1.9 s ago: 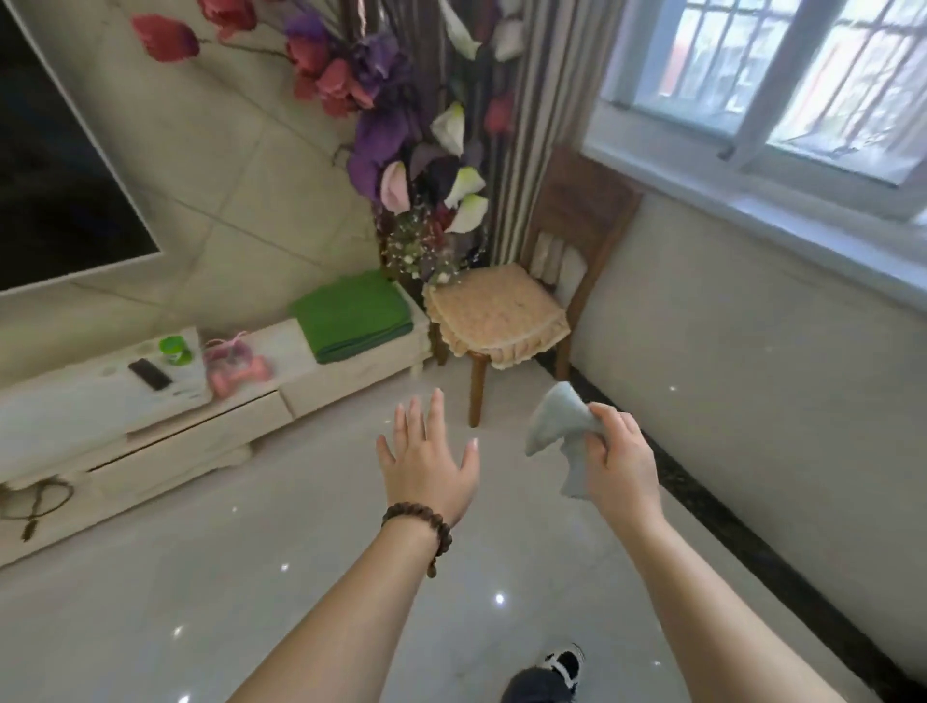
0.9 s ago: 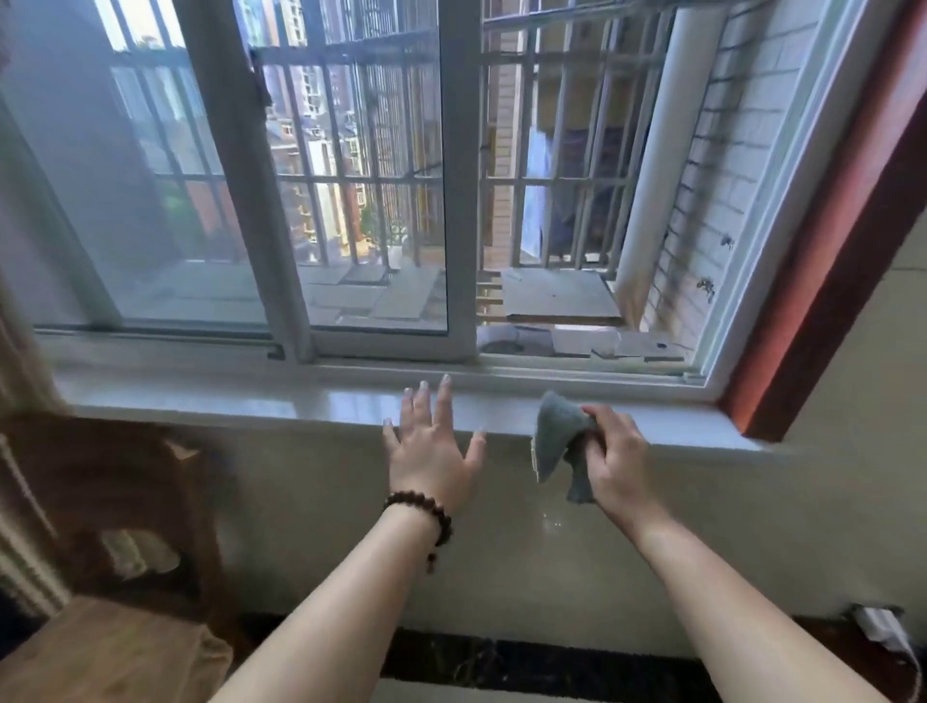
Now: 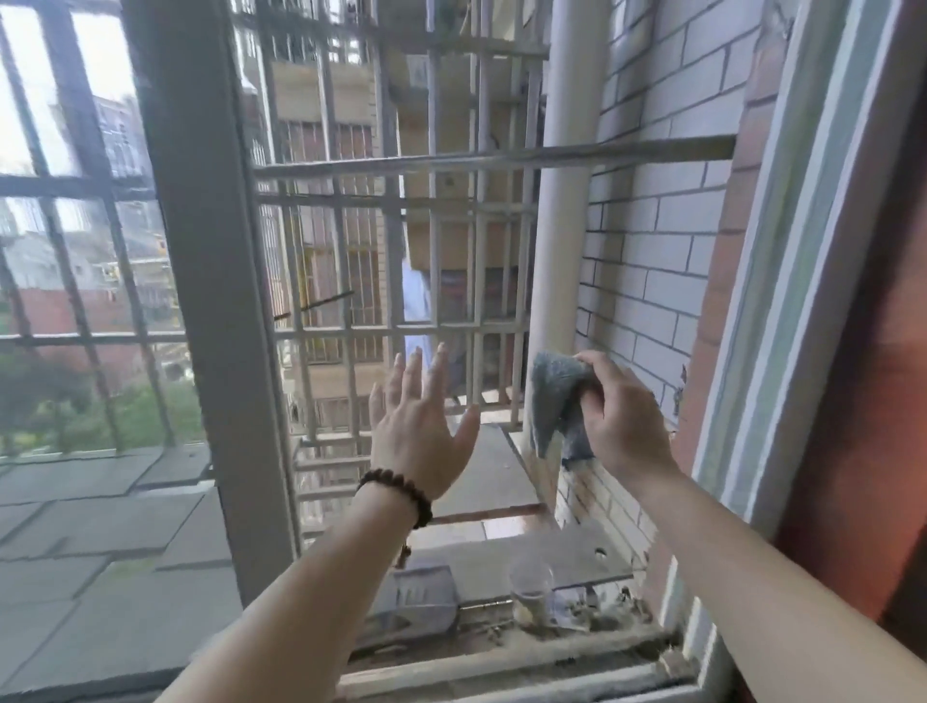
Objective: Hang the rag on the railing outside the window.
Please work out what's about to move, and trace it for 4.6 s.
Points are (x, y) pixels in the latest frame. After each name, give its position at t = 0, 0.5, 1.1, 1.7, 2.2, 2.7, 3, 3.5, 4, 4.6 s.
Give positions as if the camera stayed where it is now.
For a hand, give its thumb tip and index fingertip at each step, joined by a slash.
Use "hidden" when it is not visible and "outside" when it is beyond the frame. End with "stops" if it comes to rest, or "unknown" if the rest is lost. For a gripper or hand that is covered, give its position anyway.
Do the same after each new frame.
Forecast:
grey-green rag with scalloped edges: (559, 401) (536, 296) (519, 291) (530, 321) (518, 311) (569, 308) (528, 246) (529, 175) (518, 219) (530, 212)
left hand: (473, 400)/(436, 340) (509, 317)/(483, 272) (520, 245)/(521, 250) (504, 252)/(500, 252) (511, 226)/(516, 230) (474, 201)/(480, 198) (439, 161)/(452, 160) (450, 77)/(451, 80) (461, 140)/(472, 138) (438, 147)/(445, 150)
right hand: (588, 382)/(574, 357) (558, 272)/(545, 259) (535, 254)/(517, 264) (538, 231)/(540, 242) (550, 213)/(547, 243) (594, 212)/(606, 206) (653, 154)/(638, 160) (633, 66)/(620, 77) (554, 144)/(562, 145) (591, 132)/(589, 137)

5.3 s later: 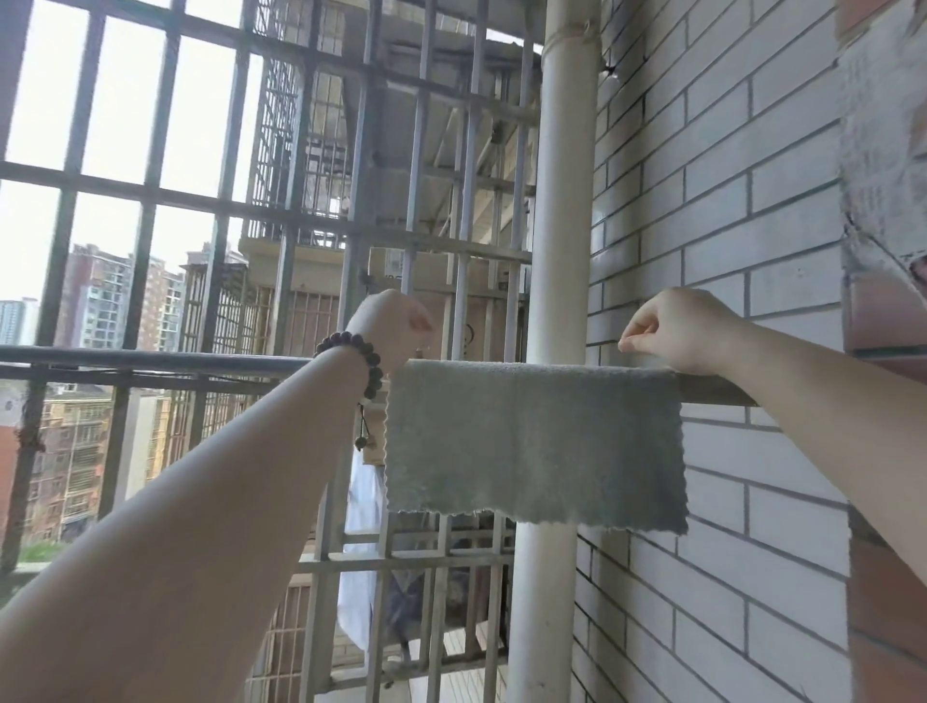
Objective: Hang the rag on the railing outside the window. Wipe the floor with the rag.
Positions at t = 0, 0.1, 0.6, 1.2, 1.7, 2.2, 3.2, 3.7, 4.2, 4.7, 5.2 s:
grey-green rag with scalloped edges: (536, 439) (534, 440) (531, 430) (528, 430) (533, 405) (521, 418) (525, 428) (525, 428) (525, 428) hidden hidden
left hand: (426, 330)/(430, 334) (451, 357)/(449, 359) (446, 342)/(449, 348) (453, 351)/(452, 357) (572, 500)/(549, 451) (563, 484)/(569, 492) outside/(445, 581) outside unknown
right hand: (616, 343)/(620, 348) (614, 350)/(618, 355) (613, 351)/(612, 363) (619, 359)/(621, 370) (657, 444)/(674, 446) (673, 485)/(670, 500) (608, 652)/(630, 567) outside unknown

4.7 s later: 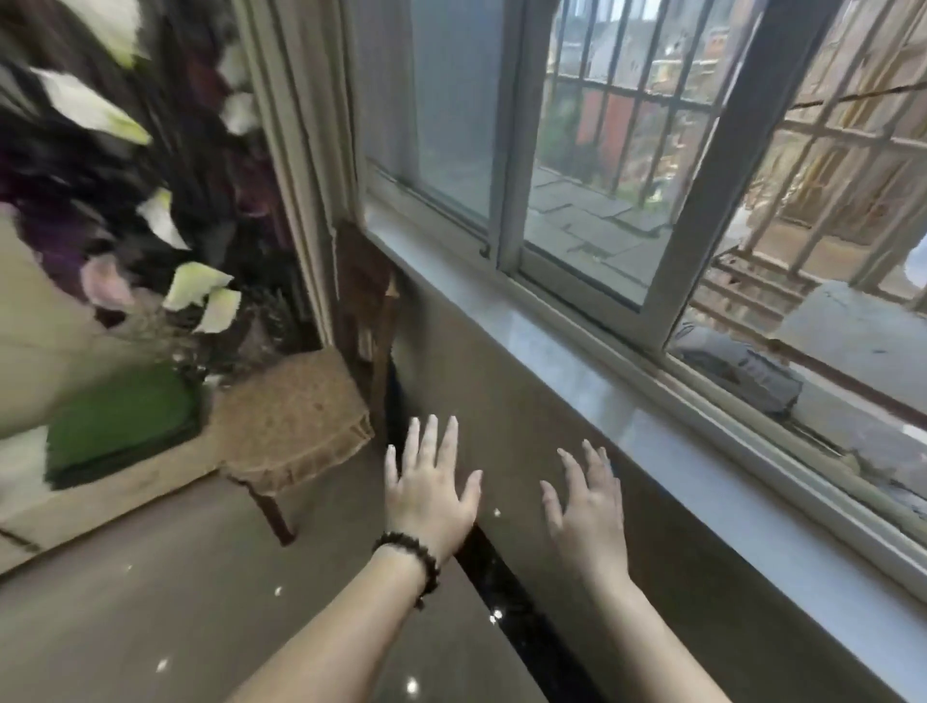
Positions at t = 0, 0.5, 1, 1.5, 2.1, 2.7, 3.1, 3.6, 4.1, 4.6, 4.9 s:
left hand: (476, 467)/(449, 415) (77, 612)/(4, 581) outside unknown
right hand: (546, 476)/(563, 443) (225, 557)/(222, 517) outside outside outside unknown

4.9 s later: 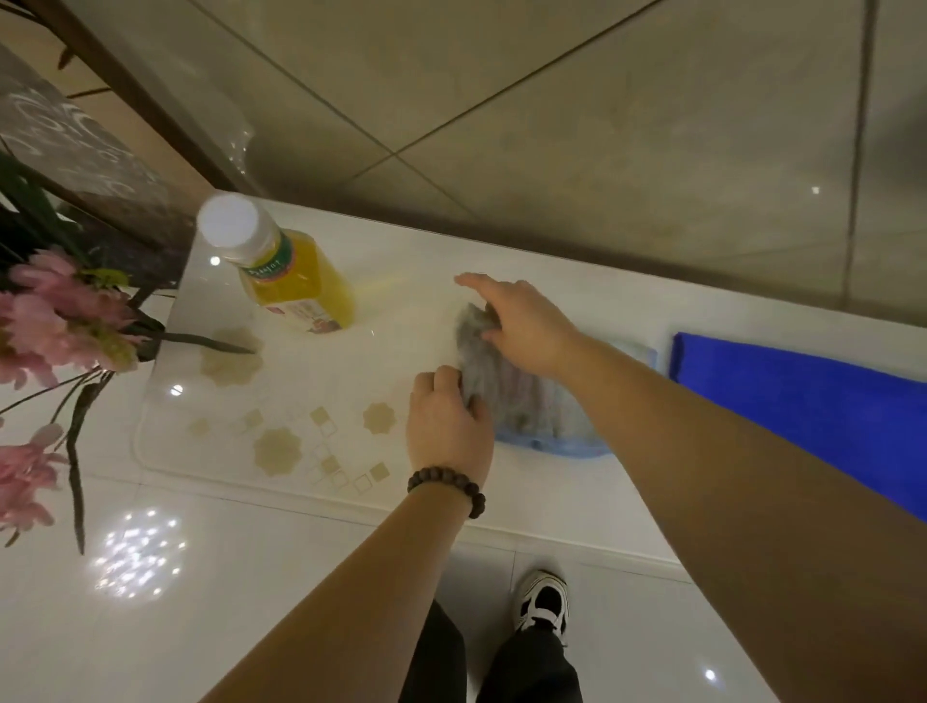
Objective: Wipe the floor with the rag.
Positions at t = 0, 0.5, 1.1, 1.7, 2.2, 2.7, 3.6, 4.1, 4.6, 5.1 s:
grey rag with blue edge: (533, 394) (614, 378) (601, 382) (591, 420) (537, 521) outside outside (115, 640) (113, 533) (119, 490)
left hand: (467, 396)/(463, 392) (634, 444)/(635, 425) (513, 413)/(498, 370) (457, 470)/(452, 414) (256, 695)/(224, 616) outside outside outside outside (115, 701)/outside
right hand: (487, 326)/(460, 284) (666, 327)/(636, 333) (562, 380)/(588, 331) (541, 445)/(547, 397) (507, 562)/(472, 516) outside outside (118, 670)/(95, 651) (91, 545)/(93, 513) (103, 502)/(103, 471)

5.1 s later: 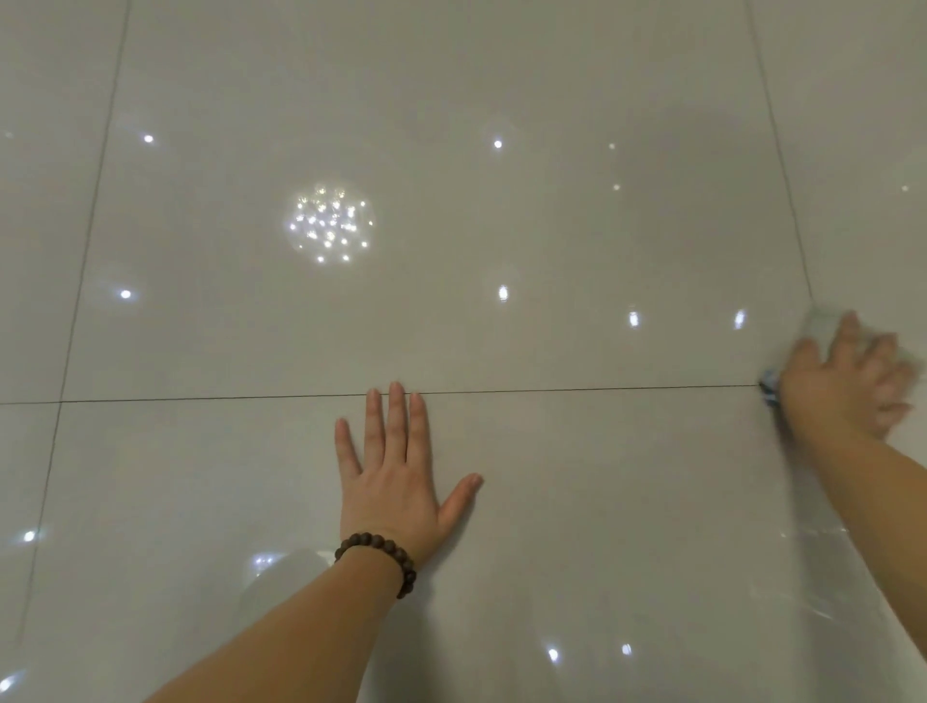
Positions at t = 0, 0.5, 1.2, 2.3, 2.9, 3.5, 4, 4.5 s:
grey rag with blue edge: (844, 365) (622, 281) (821, 478) (348, 476) (351, 335) (36, 530) (155, 470) (161, 525)
left hand: (471, 467)/(410, 401) (471, 470)/(411, 400) (477, 470)/(415, 395) (338, 571)/(249, 527) (312, 586)/(216, 546) (140, 669)/(58, 702) (144, 670)/(55, 699) outside
right hand: (812, 343)/(856, 323) (581, 287)/(587, 236) (782, 426)/(840, 422) (317, 531)/(290, 472) (296, 344)/(319, 289) (21, 598)/outside (136, 523)/(105, 475) (136, 556)/(119, 481)

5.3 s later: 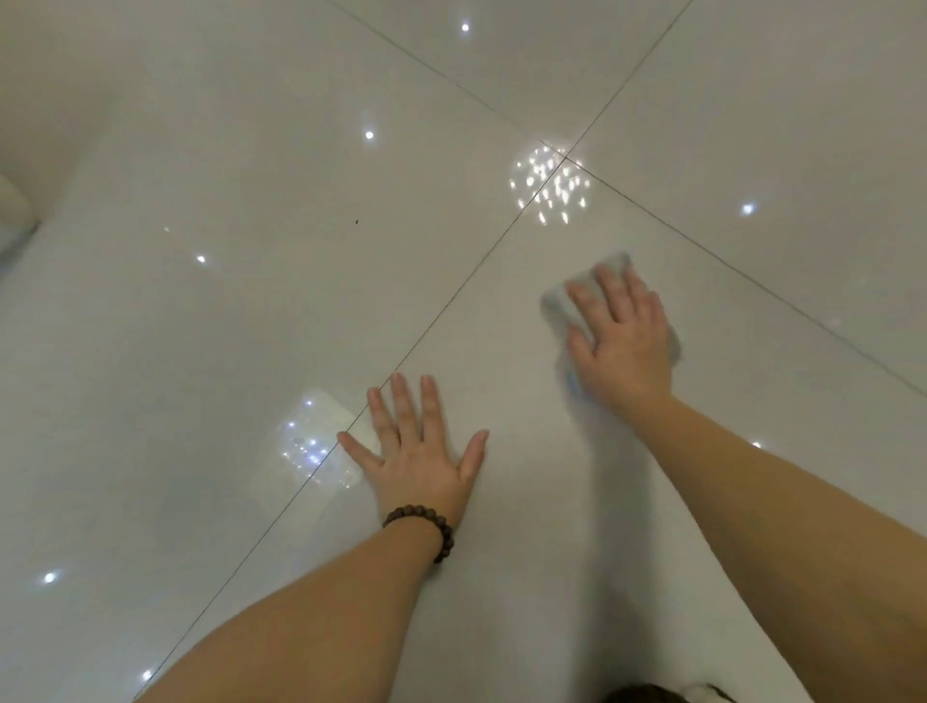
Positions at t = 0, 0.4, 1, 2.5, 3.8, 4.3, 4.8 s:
grey rag with blue edge: (608, 319) (624, 319) (520, 347) (911, 499) outside outside outside
left hand: (474, 427)/(419, 378) (476, 428)/(418, 377) (499, 528)/(397, 475) (661, 652)/(557, 535) outside/(698, 638) stops
right hand: (572, 328)/(572, 285) (593, 324)/(613, 277) (498, 366)/(486, 320) (874, 478)/(897, 437) outside outside outside

